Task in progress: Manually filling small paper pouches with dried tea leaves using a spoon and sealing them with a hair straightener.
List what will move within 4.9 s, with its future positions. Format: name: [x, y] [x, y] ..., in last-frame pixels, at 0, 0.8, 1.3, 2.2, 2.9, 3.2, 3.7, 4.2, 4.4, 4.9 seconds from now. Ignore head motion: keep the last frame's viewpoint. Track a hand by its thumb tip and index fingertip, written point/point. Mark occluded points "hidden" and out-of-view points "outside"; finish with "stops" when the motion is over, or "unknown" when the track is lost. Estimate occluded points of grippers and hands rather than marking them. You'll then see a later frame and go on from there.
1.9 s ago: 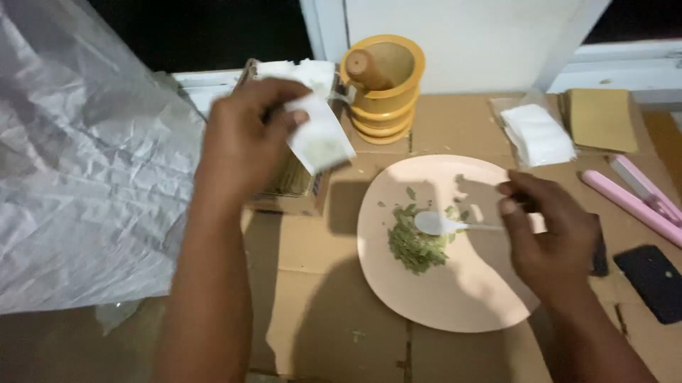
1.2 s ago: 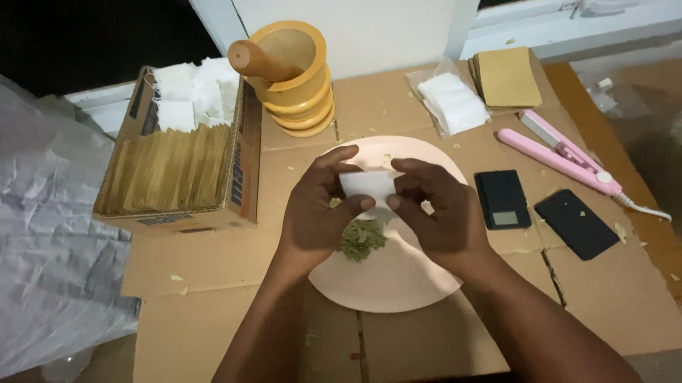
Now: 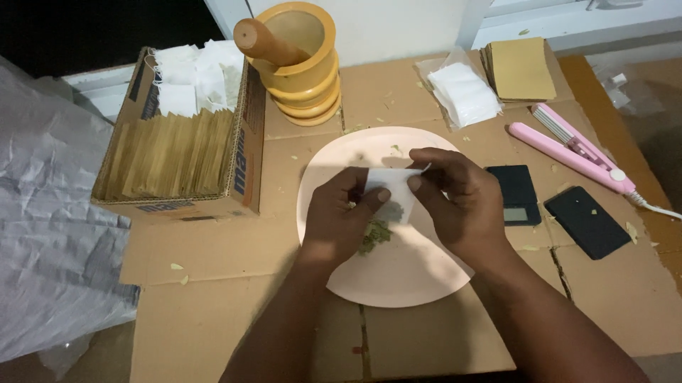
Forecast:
white paper tea pouch: [390, 194] [377, 180] [381, 186] [377, 181] [377, 180] [378, 179] [376, 179] [375, 176] [375, 176] [385, 180]
left hand: [383, 188]/[382, 183] [365, 176]/[364, 178] [371, 179]/[370, 183] [369, 179]/[369, 177] [370, 177]/[370, 174] [370, 179]/[370, 176] [369, 178]/[368, 174] [366, 177]/[367, 173] [365, 176]/[367, 173] [382, 186]/[381, 181]
right hand: [416, 177]/[415, 154] [527, 212]/[535, 196] [514, 222]/[534, 210] [595, 223]/[612, 202] [583, 222]/[579, 212] [574, 221]/[575, 211] [569, 220]/[573, 210] [566, 221]/[570, 210] [569, 220]/[573, 211] [586, 220]/[591, 197]

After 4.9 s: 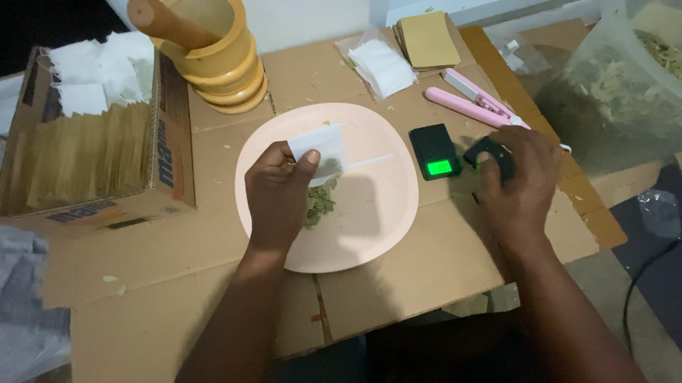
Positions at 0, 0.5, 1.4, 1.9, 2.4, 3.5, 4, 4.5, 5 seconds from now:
white paper tea pouch: [319, 151] [331, 151] [434, 127] [432, 133] stops
left hand: [314, 155]/[314, 152] [319, 158]/[321, 161] [306, 148]/[307, 143] [295, 147]/[295, 140] [295, 149]/[296, 143] [297, 152]/[300, 144] stops
right hand: [493, 157]/[493, 137] [354, 163]/[353, 127] [451, 133]/[452, 106] [522, 111]/[523, 102] [532, 115]/[530, 103] [530, 116]/[531, 104] [529, 116]/[527, 106] [524, 115]/[524, 102] [515, 114]/[517, 103]

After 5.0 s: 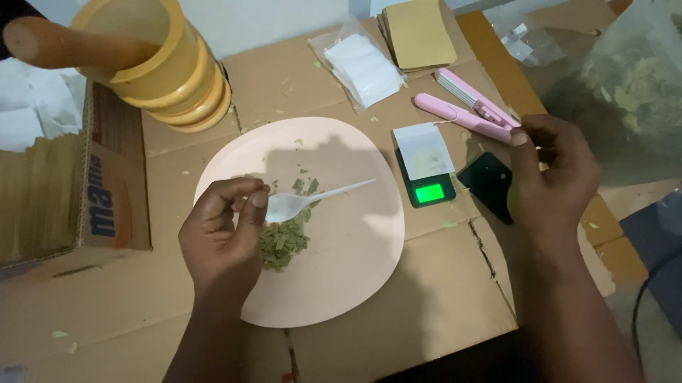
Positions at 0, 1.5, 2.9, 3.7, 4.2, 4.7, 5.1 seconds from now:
white paper tea pouch: [423, 150] [423, 150] [313, 177] [288, 183] [299, 189] [300, 196] [303, 198]
pink hair straightener: [474, 112] [474, 112] [474, 112] [474, 108] [393, 135] [318, 185] [321, 187]
left hand: [261, 194]/[261, 189] [259, 196]/[264, 190] [294, 203]/[283, 167] [260, 190]/[261, 174] [266, 191]/[272, 177] [265, 193]/[273, 181] [267, 189]/[279, 182]
right hand: [524, 134]/[527, 120] [491, 131]/[490, 117] [321, 168]/[325, 136] [475, 132]/[483, 115] [395, 186]/[385, 110] [330, 206]/[312, 166] [333, 208]/[319, 171]

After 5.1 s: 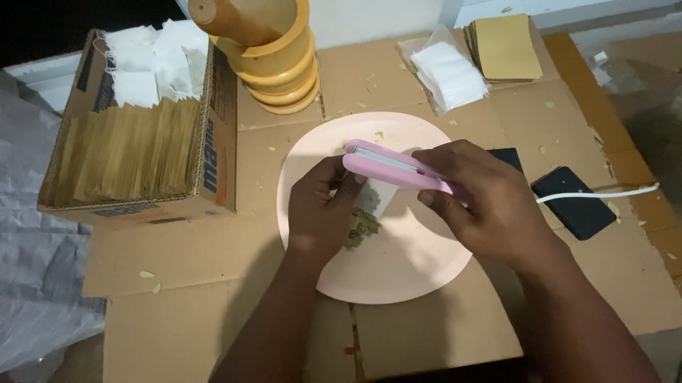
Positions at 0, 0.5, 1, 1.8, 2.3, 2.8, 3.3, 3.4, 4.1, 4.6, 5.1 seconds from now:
white paper tea pouch: [376, 186] [376, 187] [376, 187] [377, 188] [377, 189] [377, 189] [379, 184] [379, 182] [380, 171] [374, 170] [373, 173]
pink hair straightener: [416, 172] [416, 174] [417, 174] [418, 173] [418, 174] [420, 174] [424, 172] [426, 171] [435, 167] [426, 169] [425, 169]
left hand: [358, 169]/[364, 165] [360, 171]/[364, 166] [361, 172]/[366, 169] [362, 174]/[367, 165] [361, 177]/[366, 165] [361, 176]/[367, 165] [365, 179]/[369, 167] [366, 178]/[368, 166] [323, 158]/[328, 145] [326, 157]/[331, 145] [325, 156]/[336, 146]
right hand: [425, 193]/[416, 157] [429, 196]/[417, 159] [428, 194]/[417, 158] [426, 193]/[418, 159] [425, 195]/[418, 158] [429, 192]/[420, 159] [433, 187]/[424, 157] [433, 186]/[426, 155] [439, 170]/[432, 147] [432, 174]/[424, 150] [430, 173]/[424, 149]

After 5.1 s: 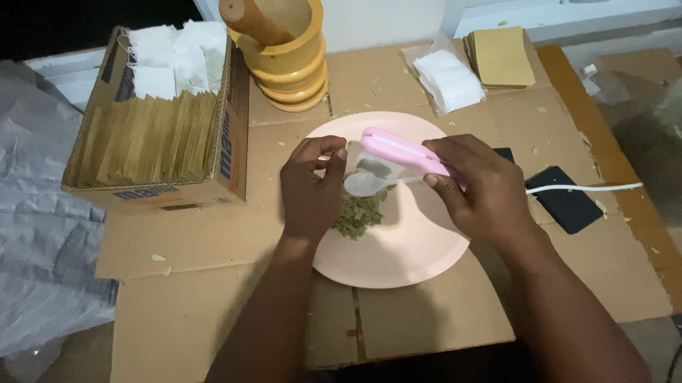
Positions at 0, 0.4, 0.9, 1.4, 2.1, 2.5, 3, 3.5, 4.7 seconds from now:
left hand: [334, 147]/[344, 139] [341, 150]/[349, 145] [343, 153]/[348, 145] [343, 151]/[350, 143] [346, 154]/[351, 148] [347, 152]/[352, 147] [348, 153]/[352, 147] [348, 155]/[353, 149] [360, 165]/[361, 156]

